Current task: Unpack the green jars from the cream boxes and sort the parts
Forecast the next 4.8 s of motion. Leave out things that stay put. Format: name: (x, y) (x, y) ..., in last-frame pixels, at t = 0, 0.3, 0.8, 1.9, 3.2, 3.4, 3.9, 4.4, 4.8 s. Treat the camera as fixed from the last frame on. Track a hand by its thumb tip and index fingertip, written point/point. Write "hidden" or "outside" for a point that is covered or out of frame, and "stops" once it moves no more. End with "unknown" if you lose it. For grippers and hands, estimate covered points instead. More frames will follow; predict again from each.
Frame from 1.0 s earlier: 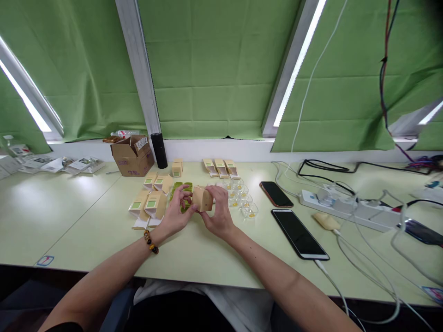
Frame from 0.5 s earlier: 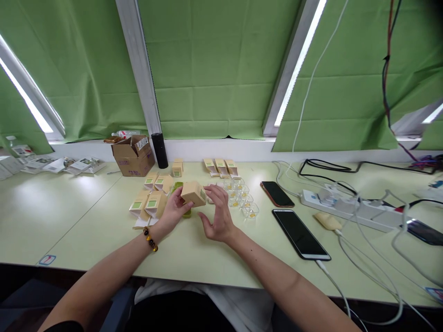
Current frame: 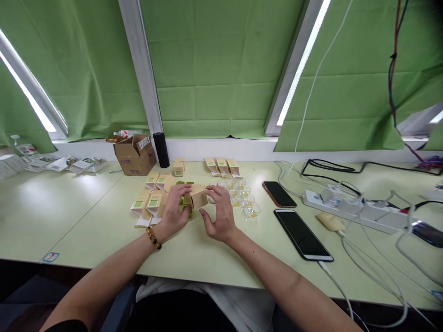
cream box with green label: (198, 197) (199, 197) (200, 197) (201, 195) (200, 197) (197, 196) (180, 182) (181, 179) (188, 183)
small green jar: hidden hidden hidden hidden hidden (205, 199) (206, 199) (202, 218) (204, 217)
left hand: (188, 204)/(192, 191) (189, 204)/(196, 194) (192, 206)/(201, 197) (191, 204)/(196, 187) (190, 207)/(206, 195) (188, 203)/(201, 190) (175, 191)/(177, 174) (180, 189)/(171, 171) (179, 186)/(182, 177)
right hand: (203, 210)/(204, 192) (203, 210)/(204, 190) (205, 210)/(204, 190) (220, 190)/(224, 180) (205, 199)/(204, 201) (207, 196)/(207, 198) (211, 193)/(215, 197) (206, 212)/(206, 210) (203, 202)/(202, 201)

